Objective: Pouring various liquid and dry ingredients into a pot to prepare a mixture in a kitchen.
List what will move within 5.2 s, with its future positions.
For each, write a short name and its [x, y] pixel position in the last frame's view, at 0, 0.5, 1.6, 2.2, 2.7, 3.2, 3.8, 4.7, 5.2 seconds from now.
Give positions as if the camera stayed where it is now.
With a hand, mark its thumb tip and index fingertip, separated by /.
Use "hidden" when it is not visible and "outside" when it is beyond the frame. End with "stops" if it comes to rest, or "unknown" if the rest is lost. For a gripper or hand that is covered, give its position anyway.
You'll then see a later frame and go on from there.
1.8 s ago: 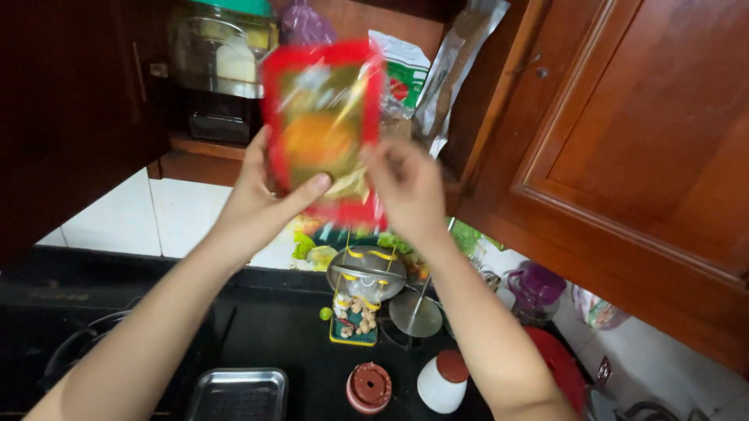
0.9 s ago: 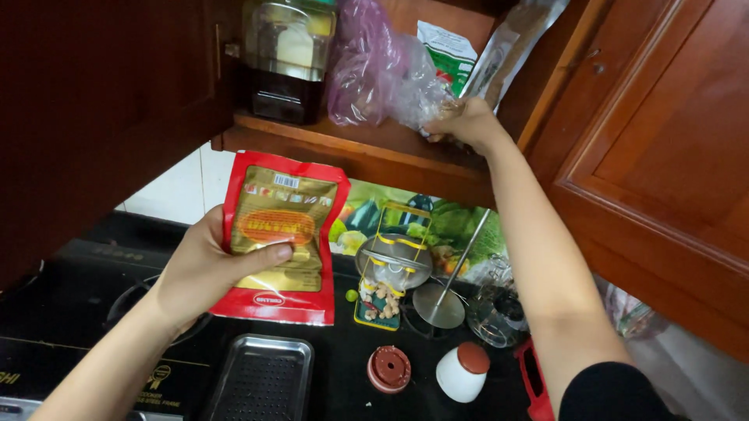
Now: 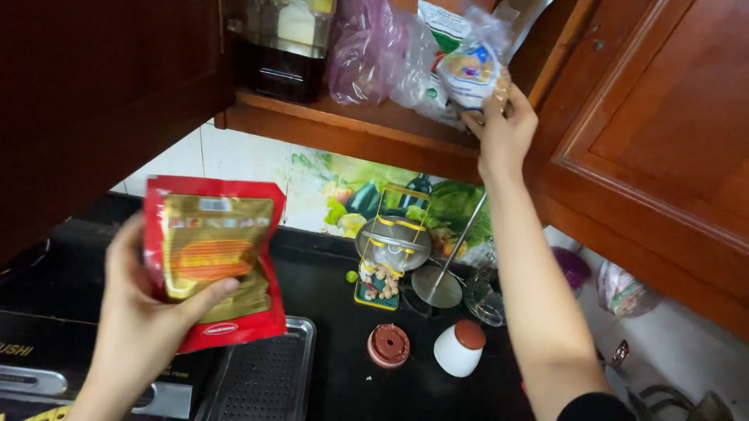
red and gold seasoning packet: [214, 261] [184, 293] hidden hidden hidden hidden hidden hidden hidden
clear bag of brown sugar: [473, 68] [478, 308] hidden hidden hidden hidden hidden hidden hidden
left hand: [227, 285]/[167, 226] [177, 345]/[137, 264] unknown
right hand: [482, 100]/[486, 82] [499, 351]/[492, 318] unknown

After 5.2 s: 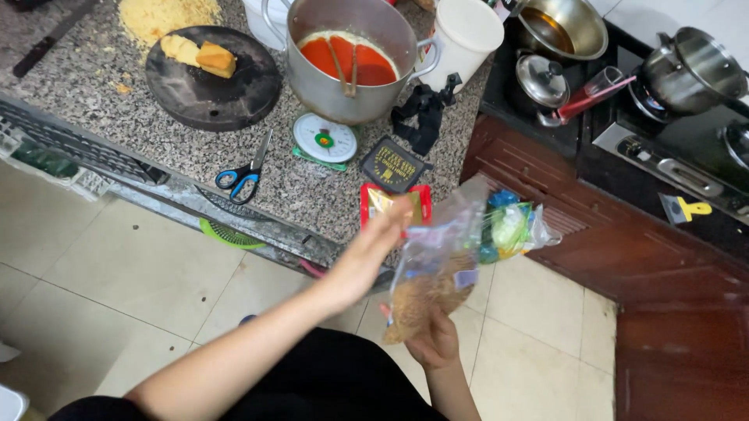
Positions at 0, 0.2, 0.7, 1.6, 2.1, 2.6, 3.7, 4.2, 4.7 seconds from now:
clear bag of brown sugar: [433, 269] [440, 250] [440, 207] [482, 19] [476, 12] [473, 10] [462, 5] stops
left hand: [400, 236]/[413, 225] [403, 270]/[412, 257] [395, 213]/[398, 195] [272, 231]/[275, 214] [255, 242]/[261, 227] [253, 238]/[260, 223] [260, 231]/[268, 217] stops
right hand: [437, 304]/[417, 279] [422, 301]/[414, 271] [478, 252]/[451, 219] [509, 12]/outside outside outside outside outside outside

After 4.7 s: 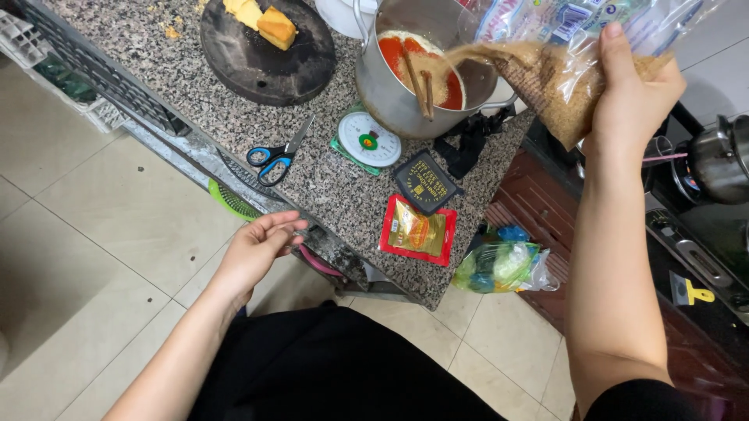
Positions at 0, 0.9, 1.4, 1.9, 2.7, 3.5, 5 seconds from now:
clear bag of brown sugar: [570, 53] [569, 52] [566, 55] [564, 59] [563, 62] [553, 122] [450, 240]
left hand: [288, 229]/[299, 217] [289, 231]/[299, 220] [287, 233]/[297, 221] [287, 235]/[296, 223] [286, 235]/[295, 223] [298, 240]/[307, 229] [391, 241]/[397, 242]
right hand: [618, 30]/[616, 34] [610, 31]/[609, 35] [609, 33]/[607, 36] [605, 39]/[605, 40] [603, 45]/[599, 46] [559, 147]/[533, 133] [448, 261]/[462, 235]

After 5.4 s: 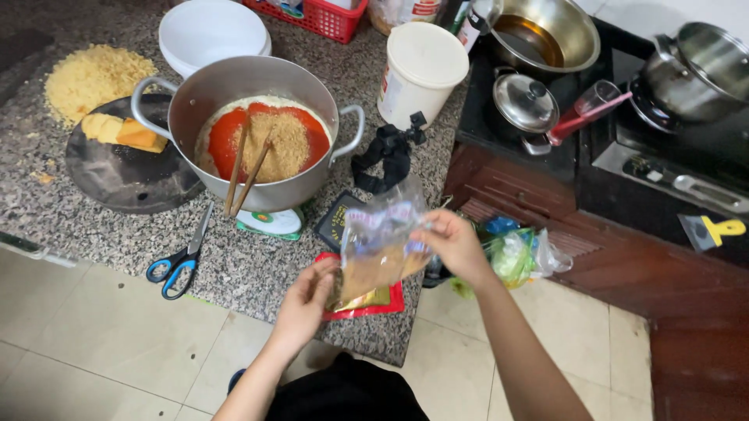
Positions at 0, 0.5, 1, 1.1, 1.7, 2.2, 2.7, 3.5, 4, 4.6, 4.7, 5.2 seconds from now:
red and gold seasoning packet: [365, 297] [365, 297] [360, 279] [357, 279] [230, 329] [110, 350] outside [36, 372] [123, 408] outside outside outside
clear bag of brown sugar: [383, 246] [387, 66] [304, 235] stops
blue and black scissors: [184, 260] [184, 260] [184, 260] [184, 260] [184, 260] [184, 260] [168, 269] [272, 313] [328, 368] [343, 366] [333, 377] [337, 366]
left hand: [327, 281]/[334, 268] [314, 314]/[300, 302] [331, 299]/[309, 282] [328, 297]/[314, 288] [234, 315]/[238, 309] [93, 395]/[123, 374] outside [73, 354]/[83, 344] [149, 352]/[148, 351] [245, 403]/[245, 392] [253, 405]/[258, 394] [290, 394]/[278, 381]
right hand: [417, 236]/[416, 226] [382, 106]/[392, 110] [378, 163]/[390, 157] [390, 209]/[395, 202] [266, 320]/[270, 308] [176, 304]/[166, 304] [175, 302]/[168, 281] [260, 338]/[272, 330] [328, 376]/[335, 367] [311, 396]/[327, 365] [300, 400]/[321, 368] [304, 382]/[334, 356]

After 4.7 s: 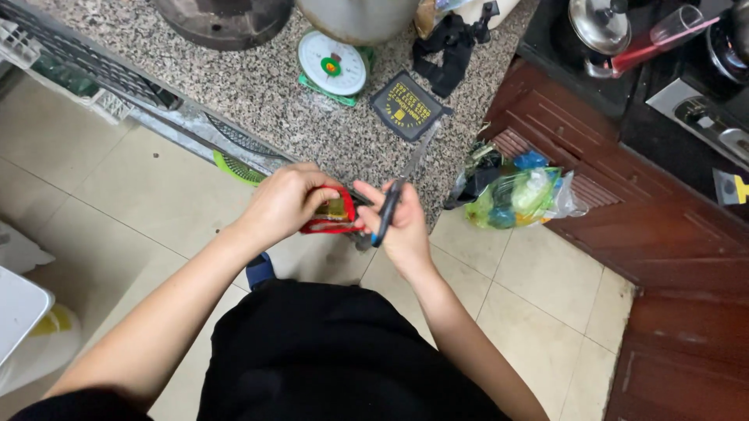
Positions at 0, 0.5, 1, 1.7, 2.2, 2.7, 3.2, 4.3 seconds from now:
red and gold seasoning packet: [331, 210] [351, 214] [349, 196] [350, 191] [350, 193] [357, 191] [351, 177] [334, 180]
blue and black scissors: [396, 196] [396, 194] [415, 187] [412, 178] [419, 178] [423, 178] [423, 185] [391, 211]
left hand: [333, 192]/[335, 189] [362, 195]/[349, 187] [362, 199]/[357, 192] [363, 195]/[344, 186] [362, 190]/[357, 175] [363, 190]/[357, 170] [348, 173]/[357, 166] [330, 166]/[335, 165]
right hand: [364, 209]/[384, 190] [367, 200]/[392, 189] [383, 195]/[403, 181] [382, 186]/[403, 172] [386, 181]/[409, 169] [389, 179]/[411, 170] [392, 180]/[408, 175] [383, 237]/[396, 198]

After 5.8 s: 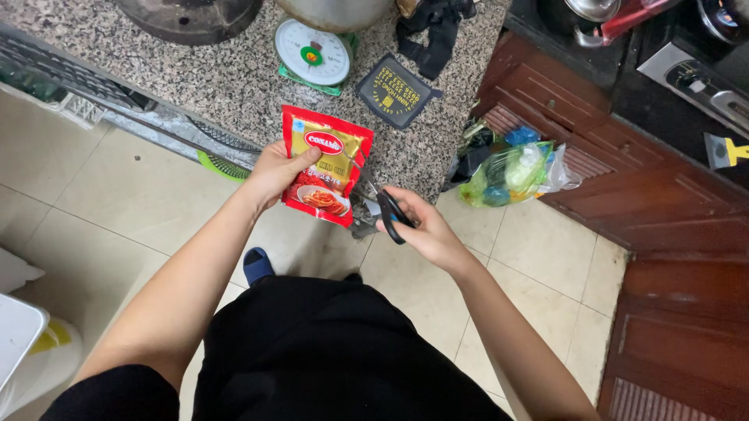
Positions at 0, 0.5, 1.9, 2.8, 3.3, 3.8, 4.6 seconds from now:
red and gold seasoning packet: [324, 165] [319, 162] [332, 168] [324, 174] [283, 164] [279, 153] outside
blue and black scissors: [384, 201] [379, 195] [376, 175] [360, 168] [374, 161] [362, 146] [362, 146]
left hand: [318, 149]/[321, 147] [314, 148]/[319, 145] [329, 156]/[330, 156] [323, 160]/[325, 158] [275, 150]/[285, 146] [271, 133]/[287, 133] [204, 140]/[222, 132]
right hand: [381, 226]/[383, 189] [380, 225]/[383, 184] [375, 196]/[372, 171] [361, 188]/[358, 167] [384, 177]/[389, 156] [299, 164]/[253, 193] [509, 21]/[492, 6]

